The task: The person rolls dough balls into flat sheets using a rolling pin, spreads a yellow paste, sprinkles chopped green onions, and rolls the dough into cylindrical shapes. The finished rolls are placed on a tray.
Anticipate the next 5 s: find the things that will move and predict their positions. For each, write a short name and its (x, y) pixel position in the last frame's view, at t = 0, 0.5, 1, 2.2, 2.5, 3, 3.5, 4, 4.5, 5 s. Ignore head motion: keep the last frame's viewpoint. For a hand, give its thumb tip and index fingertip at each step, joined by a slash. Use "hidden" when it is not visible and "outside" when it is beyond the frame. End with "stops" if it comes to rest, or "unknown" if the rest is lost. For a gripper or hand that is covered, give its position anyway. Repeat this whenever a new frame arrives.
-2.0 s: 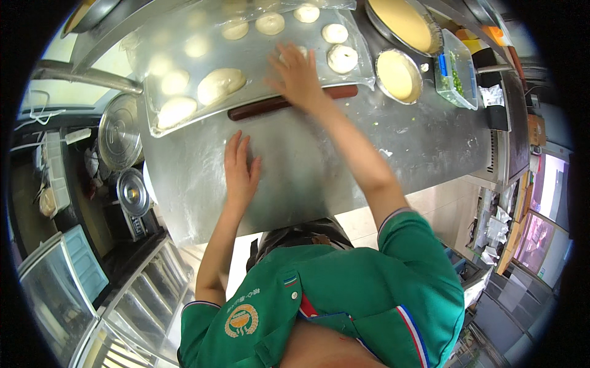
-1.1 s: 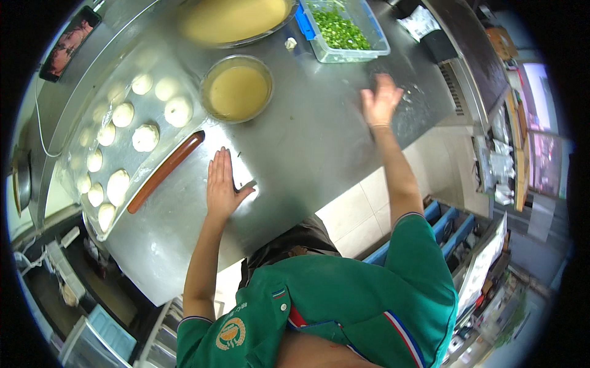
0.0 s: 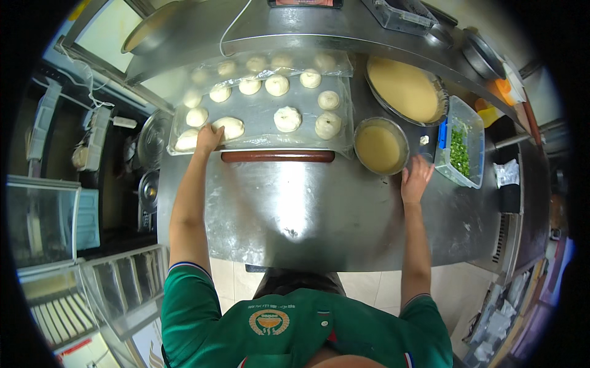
oblong piece of white dough: (228, 128) (280, 182) (275, 220) (265, 229) (267, 231) (269, 220) (286, 205) (289, 244) (294, 217) (281, 214)
left hand: (227, 125)/(213, 122) (276, 182)/(271, 166) (311, 214)/(324, 200) (270, 243)/(268, 216) (270, 246)/(264, 216) (263, 227)/(263, 211) (281, 215)/(279, 189) (270, 263)/(274, 239) (254, 216)/(251, 208) (236, 227)/(227, 202)
right hand: (400, 171)/(411, 161) (363, 203)/(384, 189) (328, 208)/(326, 196) (368, 194)/(380, 173) (290, 194)/(291, 169) (277, 235)/(270, 214) (285, 214)/(291, 190) (292, 261)/(289, 240) (333, 221)/(339, 210) (326, 227)/(324, 215)

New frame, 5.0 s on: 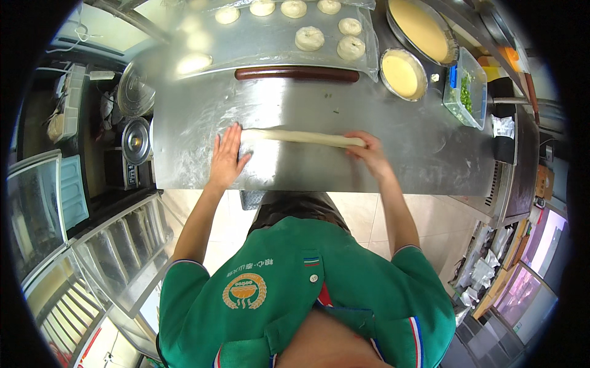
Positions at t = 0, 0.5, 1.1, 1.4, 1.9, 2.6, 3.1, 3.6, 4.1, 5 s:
oblong piece of white dough: (297, 137) (307, 141) (317, 140) (320, 140) (309, 141) stops
dark brown wooden rolling pin: (297, 73) (297, 73) (297, 73) (297, 73) (297, 73) (298, 73) (300, 106) (294, 156) (277, 135) (276, 130)
left hand: (248, 154)/(238, 127) (288, 165)/(285, 127) (375, 179)/(383, 145) (377, 179)/(388, 147) (384, 181)/(395, 153) (254, 160)/(245, 132) (253, 160)/(247, 134) (259, 160)/(265, 141) (250, 124)/(246, 103) (254, 111)/(246, 84)
right hand: (348, 147)/(345, 136) (379, 151)/(377, 143) (387, 149)/(387, 141) (390, 148)/(389, 144) (438, 91)/(440, 87) (342, 85)/(345, 71) (332, 119)/(327, 104) (328, 169)/(327, 150) (297, 131)/(313, 109) (297, 120)/(310, 93)

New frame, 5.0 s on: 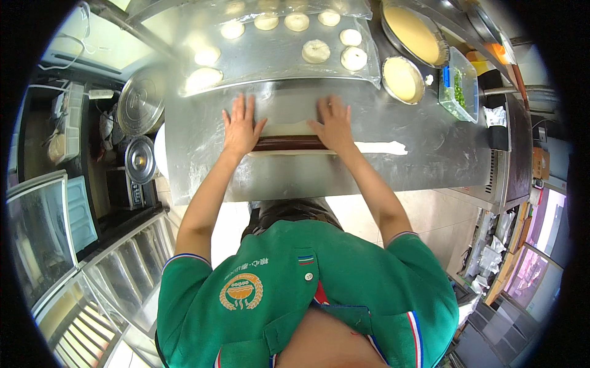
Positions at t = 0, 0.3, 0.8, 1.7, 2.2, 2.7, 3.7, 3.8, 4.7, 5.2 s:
dark brown wooden rolling pin: (289, 144) (289, 169) (363, 146) (363, 126) stops
left hand: (266, 126)/(256, 101) (267, 172)/(256, 147) (323, 157)/(330, 139) (266, 227)/(262, 224) (278, 270)/(269, 264) (307, 282)/(301, 280) (303, 289)/(299, 282) (299, 288)/(297, 280) (281, 279)/(278, 275) (270, 204)/(261, 187)
right hand: (307, 132)/(318, 106) (306, 170)/(317, 140) (374, 155)/(379, 137) (326, 218)/(315, 220) (307, 231)/(305, 233) (268, 231)/(259, 231) (283, 275)/(275, 275) (286, 274)/(278, 274) (276, 283)/(278, 278) (361, 124)/(365, 110)

